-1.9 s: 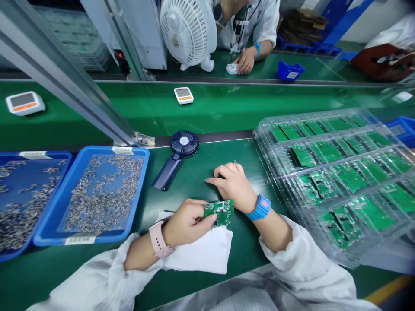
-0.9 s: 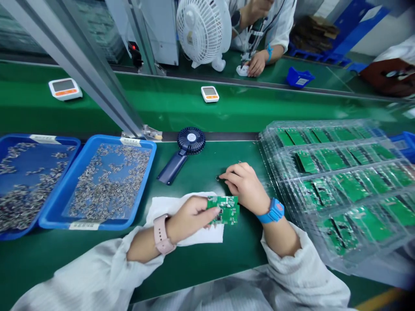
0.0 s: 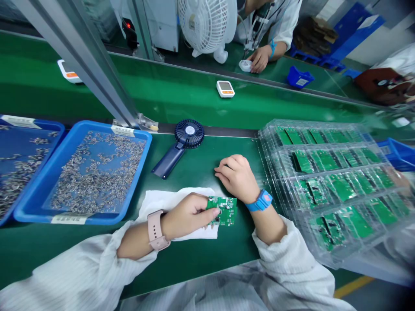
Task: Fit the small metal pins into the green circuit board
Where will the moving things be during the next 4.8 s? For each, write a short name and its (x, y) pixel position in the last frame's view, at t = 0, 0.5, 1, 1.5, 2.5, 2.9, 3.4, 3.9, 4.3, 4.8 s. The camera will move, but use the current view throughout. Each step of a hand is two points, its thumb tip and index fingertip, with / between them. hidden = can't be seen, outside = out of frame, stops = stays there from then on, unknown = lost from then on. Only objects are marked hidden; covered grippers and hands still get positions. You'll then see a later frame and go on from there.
green circuit board: (221, 211) (205, 183) (205, 183) (205, 182) (202, 180) (201, 180) (201, 179) (204, 180) stops
small metal pin: (215, 171) (226, 172) (225, 168) (224, 168) (217, 183) (214, 185) (215, 183) hidden hidden hidden
left hand: (220, 209)/(202, 225) (201, 180)/(200, 197) stops
right hand: (218, 173)/(215, 172) (229, 167)/(231, 168) (232, 165)/(234, 156) (234, 167)/(230, 165) (221, 182)/(219, 185) (219, 184)/(216, 186) (219, 182)/(215, 186) (253, 157)/(244, 150) (250, 147)/(245, 141) (242, 147)/(237, 141)

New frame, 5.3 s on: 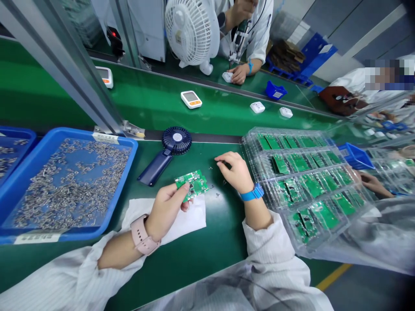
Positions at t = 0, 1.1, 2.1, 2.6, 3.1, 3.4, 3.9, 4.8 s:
green circuit board: (192, 185) (190, 183) (189, 184) (188, 183) (217, 203) (306, 197) (283, 165) (277, 165)
small metal pin: (215, 160) (211, 173) (204, 187) (200, 187) hidden hidden hidden hidden
left hand: (188, 184)/(187, 199) (186, 182)/(186, 197) (187, 182)/(185, 197) (186, 181)/(185, 197) (187, 186)/(192, 208) (189, 186)/(196, 206) stops
right hand: (219, 162)/(214, 161) (211, 172)/(214, 172) (208, 185)/(205, 190) (206, 185)/(202, 190) (239, 219)/(228, 223) (331, 217)/(329, 219) (288, 171)/(284, 174) (295, 156)/(298, 156)

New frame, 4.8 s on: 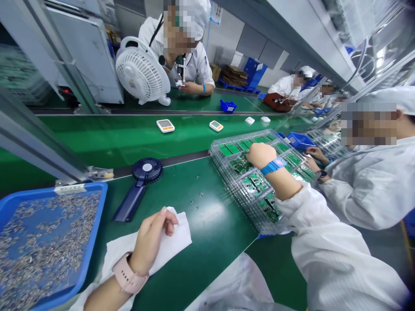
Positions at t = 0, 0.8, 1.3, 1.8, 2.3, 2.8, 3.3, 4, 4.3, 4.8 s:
green circuit board: hidden (177, 200) (188, 220) (181, 216) (165, 204) (165, 204) (167, 205) (174, 216) (173, 214) (171, 210)
left hand: (166, 208)/(176, 224) (164, 207)/(172, 223) (181, 223)/(170, 244) (175, 217)/(172, 240) (161, 202)/(160, 222) (162, 202)/(160, 223) (163, 203)/(161, 223) (169, 207)/(169, 225) (166, 212)/(169, 230) (167, 208)/(170, 228)
right hand: (249, 155)/(252, 154) (183, 190)/(188, 197) (186, 205)/(180, 200) (190, 205)/(189, 199) (201, 191)/(195, 191) (213, 177)/(207, 177) (199, 179)/(195, 179) (115, 213)/(108, 220) (53, 218)/(56, 218) (53, 221)/(55, 223)

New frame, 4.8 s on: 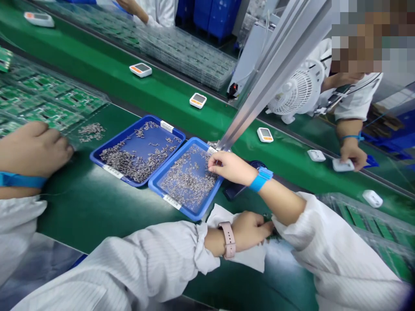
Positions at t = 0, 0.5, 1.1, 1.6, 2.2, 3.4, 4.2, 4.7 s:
green circuit board: (275, 229) (274, 224) (269, 223) (269, 222) (271, 223) stops
pinch of small metal pins: (209, 168) (290, 201) (296, 210) (276, 206) stops
left hand: (273, 224)/(264, 242) (276, 220)/(263, 232) (268, 219)/(258, 233) (267, 218)/(259, 235) (269, 219)/(260, 234) stops
right hand: (210, 169)/(210, 171) (292, 199)/(290, 200) (298, 210)/(295, 209) (291, 209)/(286, 205) (276, 213)/(272, 209) (285, 220)/(280, 221) (278, 220)/(277, 217) (282, 224)/(279, 224)

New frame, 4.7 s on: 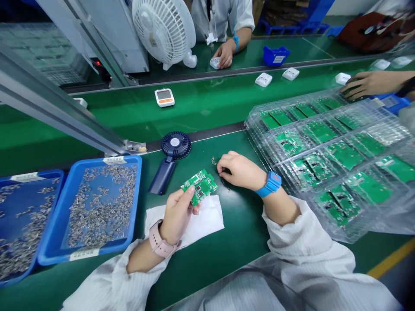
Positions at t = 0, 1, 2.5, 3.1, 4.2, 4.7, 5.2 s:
green circuit board: (199, 187) (196, 184) (192, 185) (192, 182) (190, 185) (188, 186) (187, 186)
small metal pin: (219, 173) (218, 166) (205, 183) (210, 179) (205, 181) (203, 183) (204, 179)
left hand: (195, 185)/(194, 204) (190, 183)/(192, 201) stops
right hand: (224, 173)/(221, 176) (220, 166)/(220, 168) (210, 180)/(209, 186) (216, 175)/(213, 180) (207, 178)/(207, 182) (205, 182)/(206, 186) (207, 178)/(208, 182)

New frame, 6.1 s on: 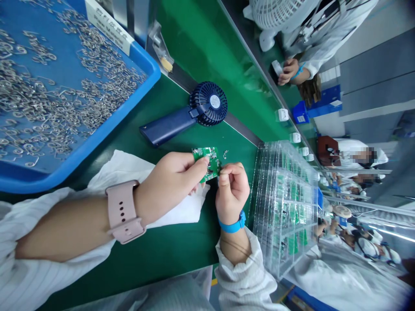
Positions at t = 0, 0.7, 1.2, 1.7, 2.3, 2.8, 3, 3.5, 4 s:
green circuit board: (206, 163) (211, 166) (209, 167) (212, 172) (213, 174) stops
small metal pin: (219, 169) (238, 169) (221, 176) (222, 179) (226, 181) (224, 178) (223, 179) (227, 183) (236, 179)
left hand: (210, 160)/(198, 185) (211, 164)/(198, 187) (211, 163)/(197, 188) (214, 169)/(199, 193) stops
right hand: (225, 173)/(221, 175) (239, 176)/(239, 170) (224, 181)/(225, 177) (221, 184)/(223, 179) (226, 183)/(227, 181) (227, 183)/(224, 177) (228, 185)/(222, 180) (228, 190)/(227, 183) (237, 181)/(236, 181)

